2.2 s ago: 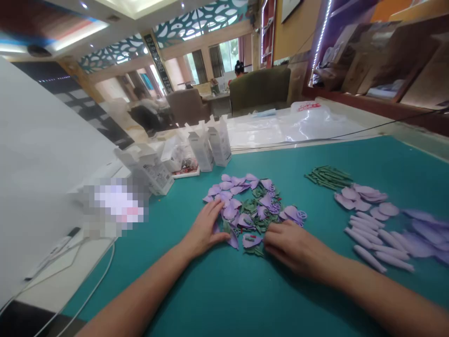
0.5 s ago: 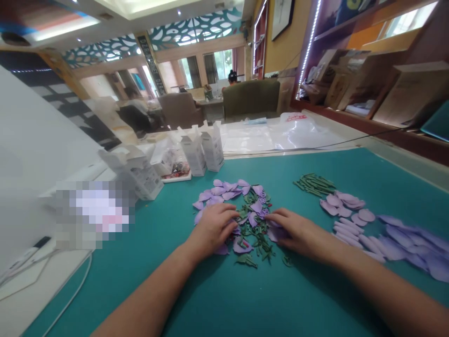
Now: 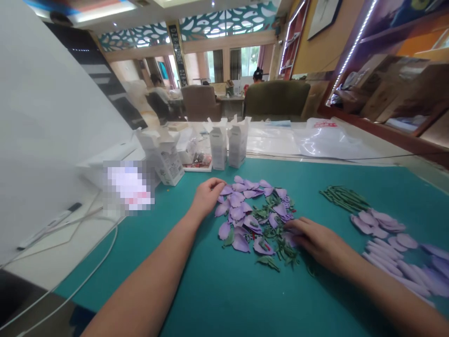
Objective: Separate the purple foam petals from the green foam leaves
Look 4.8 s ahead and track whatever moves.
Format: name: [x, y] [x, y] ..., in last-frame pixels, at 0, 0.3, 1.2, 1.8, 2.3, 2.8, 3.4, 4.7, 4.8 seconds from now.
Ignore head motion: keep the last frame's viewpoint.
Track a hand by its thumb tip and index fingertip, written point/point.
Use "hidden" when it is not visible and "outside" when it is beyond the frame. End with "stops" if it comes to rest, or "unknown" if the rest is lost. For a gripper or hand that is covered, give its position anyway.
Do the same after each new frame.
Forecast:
purple foam petal, rounded: [290, 237] [291, 223] hidden hidden hidden hidden hidden hidden hidden
left hand: [223, 184]/[226, 186] [220, 189]/[223, 191] [239, 209]/[238, 208] [257, 247]/[252, 247] [230, 198]/[232, 200] [216, 197]/[222, 190] [212, 196]/[220, 191] [219, 200]/[226, 194] [219, 200]/[226, 194]
right hand: [295, 233]/[284, 231] [294, 222]/[284, 215] [324, 254]/[315, 247] [313, 245]/[308, 248] [268, 190]/[262, 189] [234, 187]/[232, 184] [274, 186]/[270, 185] [282, 205]/[274, 196] [286, 201]/[277, 192]

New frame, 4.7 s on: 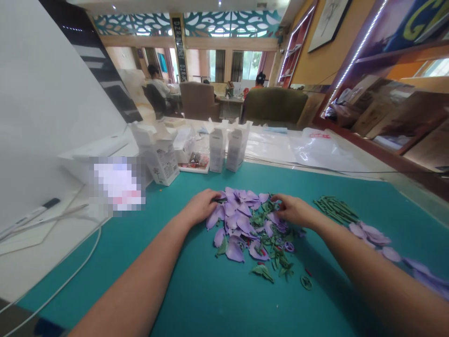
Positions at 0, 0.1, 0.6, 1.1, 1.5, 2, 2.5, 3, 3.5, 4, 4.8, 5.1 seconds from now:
purple foam petal, small: [269, 228] [269, 228] [269, 228] [269, 227] [274, 215] hidden hidden hidden hidden hidden hidden hidden
left hand: [215, 204]/[223, 198] [215, 204]/[223, 198] [217, 204]/[223, 198] [218, 205]/[224, 198] [218, 205]/[224, 199] [218, 205]/[224, 198] [219, 206]/[224, 199] [219, 206]/[224, 197] [214, 211]/[213, 212] [217, 217]/[215, 217] [231, 235]/[236, 236] [235, 247]/[241, 243]
right hand: [278, 213]/[270, 203] [282, 209]/[274, 200] [265, 207]/[265, 208] [272, 233]/[273, 224] [274, 212]/[279, 215] [267, 225]/[263, 223] [267, 225]/[270, 229] [247, 202]/[246, 200] [250, 223]/[242, 219] [247, 223]/[247, 223] [247, 207]/[251, 213] [240, 197]/[241, 198]

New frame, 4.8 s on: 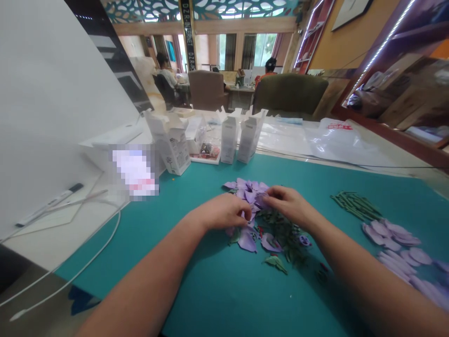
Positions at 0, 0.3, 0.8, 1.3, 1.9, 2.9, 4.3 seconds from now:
purple foam petal, cupped: [272, 242] [272, 242] [269, 242] [271, 225] [274, 206] hidden hidden
purple foam petal, broad and pointed: [247, 241] [247, 241] [247, 241] [253, 236] [235, 192] hidden hidden
left hand: [244, 224]/[249, 226] [247, 237]/[254, 233] [247, 235]/[250, 228] [246, 229]/[248, 230] [233, 188]/[236, 187] [222, 187]/[226, 185] [226, 190]/[230, 189]
right hand: [261, 198]/[265, 204] [253, 188]/[253, 189] [273, 237]/[273, 235] [276, 233]/[273, 234] [275, 205]/[274, 204] [237, 188]/[234, 188] [240, 191]/[237, 192]

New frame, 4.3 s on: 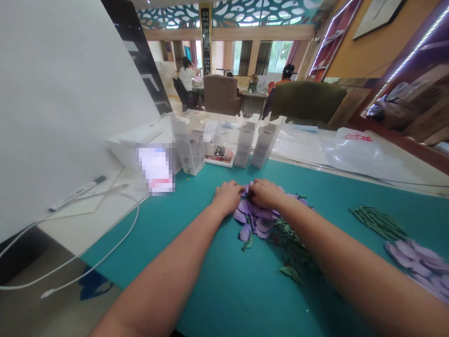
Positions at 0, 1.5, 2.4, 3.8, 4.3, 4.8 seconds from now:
left hand: [240, 193]/[243, 192] [241, 194]/[244, 193] [247, 215]/[248, 217] [243, 216]/[246, 222] [260, 221]/[265, 222] [270, 213]/[273, 214]
right hand: [254, 196]/[250, 196] [257, 187]/[260, 186] [320, 239]/[309, 240] [312, 241]/[302, 244] stops

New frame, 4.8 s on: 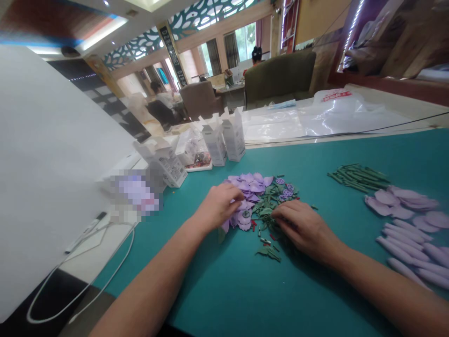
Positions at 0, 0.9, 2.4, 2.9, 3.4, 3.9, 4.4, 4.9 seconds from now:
left hand: [239, 204]/[242, 204] [228, 210]/[226, 215] [237, 225]/[235, 226] [236, 230]/[233, 227] [244, 214]/[244, 212] [252, 206]/[253, 205] [231, 214]/[227, 218] [224, 187]/[221, 195]

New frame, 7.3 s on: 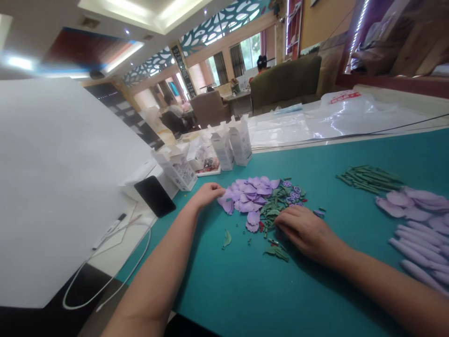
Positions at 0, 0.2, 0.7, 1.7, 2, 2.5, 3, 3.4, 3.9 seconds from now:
purple foam petal, scalloped: [253, 225] [253, 225] [253, 225] [253, 225] [253, 226] [248, 223] [250, 227] [230, 199] hidden
left hand: [227, 191]/[223, 195] [223, 190]/[222, 193] [222, 204]/[218, 204] [245, 227]/[247, 228] [251, 220]/[249, 220] [247, 217]/[244, 214] [252, 222]/[248, 218] [228, 195]/[229, 193] [238, 199]/[240, 197]

